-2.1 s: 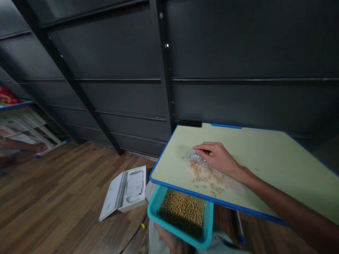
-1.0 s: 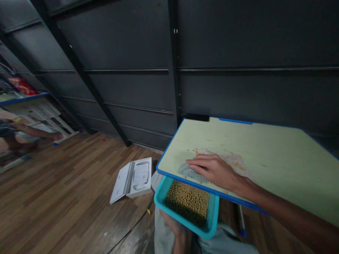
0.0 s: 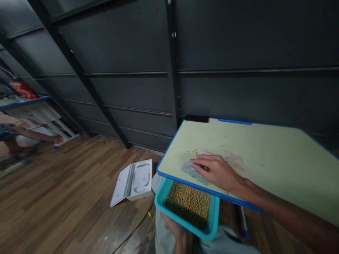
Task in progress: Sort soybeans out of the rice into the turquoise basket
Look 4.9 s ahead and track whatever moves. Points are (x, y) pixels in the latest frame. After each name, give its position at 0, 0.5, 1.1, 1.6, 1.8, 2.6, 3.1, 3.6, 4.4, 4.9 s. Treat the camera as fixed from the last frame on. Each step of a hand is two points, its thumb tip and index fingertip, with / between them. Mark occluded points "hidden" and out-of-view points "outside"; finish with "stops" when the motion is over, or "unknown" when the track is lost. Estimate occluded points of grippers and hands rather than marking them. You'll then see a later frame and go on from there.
turquoise plastic basket: (188, 205) (186, 205) (187, 202) (208, 211) (208, 213) (205, 212) stops
clear plastic protractor: (194, 171) (197, 170) (200, 164) (228, 177) (223, 179) (221, 182) (220, 186) (220, 188) (220, 177) (221, 174)
left hand: (166, 198)/(172, 186) (167, 198)/(173, 186) (168, 196)/(173, 183) (183, 206)/(189, 191) (185, 203)/(192, 189) (187, 202)/(187, 190) (186, 200)/(189, 190) (178, 199)/(186, 186) (185, 201)/(188, 189) (186, 200)/(189, 190)
right hand: (195, 168)/(188, 165) (199, 167)/(191, 164) (204, 160)/(196, 159) (234, 171)/(225, 168) (230, 177)/(221, 173) (228, 180)/(218, 175) (228, 182)/(217, 177) (230, 184)/(218, 180) (228, 177)/(215, 173) (231, 175)/(218, 169)

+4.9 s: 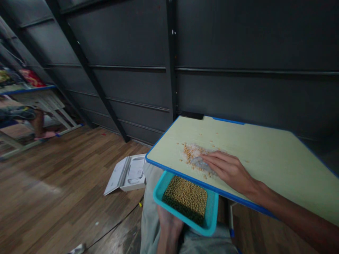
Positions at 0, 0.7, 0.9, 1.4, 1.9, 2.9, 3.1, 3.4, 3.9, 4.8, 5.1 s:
clear plastic protractor: (202, 164) (201, 170) (201, 168) (202, 166) (202, 170) (200, 174) (200, 175) (199, 176) (200, 172) (203, 166) (202, 167)
right hand: (212, 165)/(200, 159) (210, 170)/(199, 164) (210, 169)/(199, 164) (211, 168)/(201, 162) (210, 170)/(200, 165) (209, 173)/(198, 168) (209, 174)/(197, 169) (209, 175)/(197, 169) (209, 171)/(197, 167) (211, 167)/(202, 161) (210, 167)/(201, 162)

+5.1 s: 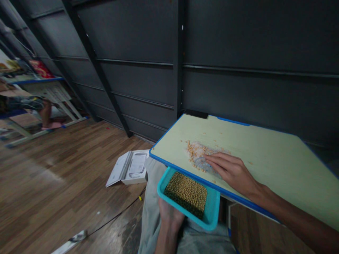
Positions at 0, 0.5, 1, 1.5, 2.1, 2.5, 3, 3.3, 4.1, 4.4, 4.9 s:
clear plastic protractor: (205, 164) (204, 165) (204, 165) (202, 168) (201, 170) (201, 171) (207, 162) (214, 153) (205, 164) (204, 167) (203, 171)
right hand: (212, 165)/(204, 160) (210, 165)/(202, 161) (209, 164)/(202, 158) (207, 166)/(200, 161) (207, 167)/(199, 163) (207, 168)/(198, 163) (213, 162)/(204, 156) (220, 151)/(213, 146) (212, 164)/(204, 159) (211, 167)/(203, 162) (210, 169)/(201, 164)

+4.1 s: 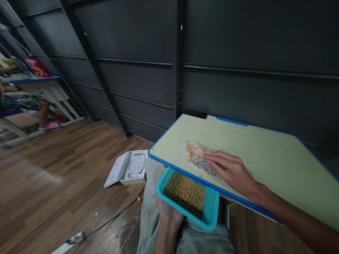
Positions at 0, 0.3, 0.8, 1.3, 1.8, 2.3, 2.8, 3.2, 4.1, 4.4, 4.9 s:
clear plastic protractor: (204, 164) (203, 167) (202, 171) (201, 172) (205, 162) (204, 163) (204, 166) (202, 167) (200, 172) (203, 167) (203, 168)
right hand: (211, 164)/(203, 159) (210, 167)/(202, 162) (209, 169)/(200, 164) (208, 171)/(199, 165) (213, 164)/(203, 158) (212, 164)/(202, 158) (211, 166)/(200, 160) (209, 167)/(201, 161) stops

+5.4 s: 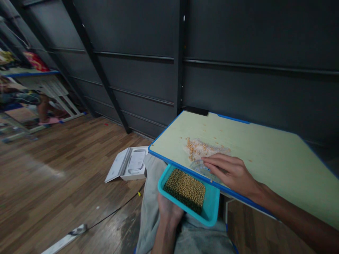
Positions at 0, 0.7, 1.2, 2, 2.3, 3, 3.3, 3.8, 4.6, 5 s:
clear plastic protractor: (202, 169) (206, 161) (205, 163) (200, 166) (200, 165) (201, 168) (204, 160) stops
right hand: (210, 167)/(201, 162) (212, 162)/(202, 156) (212, 163)/(202, 158) (206, 166)/(197, 160) (208, 164)/(198, 159) (209, 166)/(199, 162) (211, 161)/(202, 156) stops

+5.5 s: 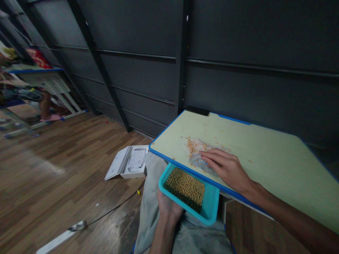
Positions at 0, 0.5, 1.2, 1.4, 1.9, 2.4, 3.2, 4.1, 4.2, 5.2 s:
turquoise plastic basket: (189, 191) (189, 191) (189, 191) (190, 192) (186, 190) (180, 184) (178, 183) (183, 187) stops
clear plastic protractor: (201, 162) (198, 165) (202, 156) (203, 151) (186, 123) (177, 137) (159, 144) (173, 147) (173, 147) (173, 153)
left hand: (171, 178)/(178, 169) (172, 177)/(178, 168) (173, 178)/(179, 170) (173, 180)/(177, 172) (167, 179)/(171, 170) (158, 178)/(166, 170) (155, 177)/(165, 169) (163, 177)/(171, 170) stops
right hand: (207, 160)/(198, 154) (205, 164)/(197, 159) (207, 157)/(199, 152) (208, 150)/(199, 145) (187, 120)/(183, 118) (180, 133)/(174, 133) (161, 140)/(154, 142) (176, 143)/(168, 141) (176, 144)/(168, 142) (177, 150)/(170, 148)

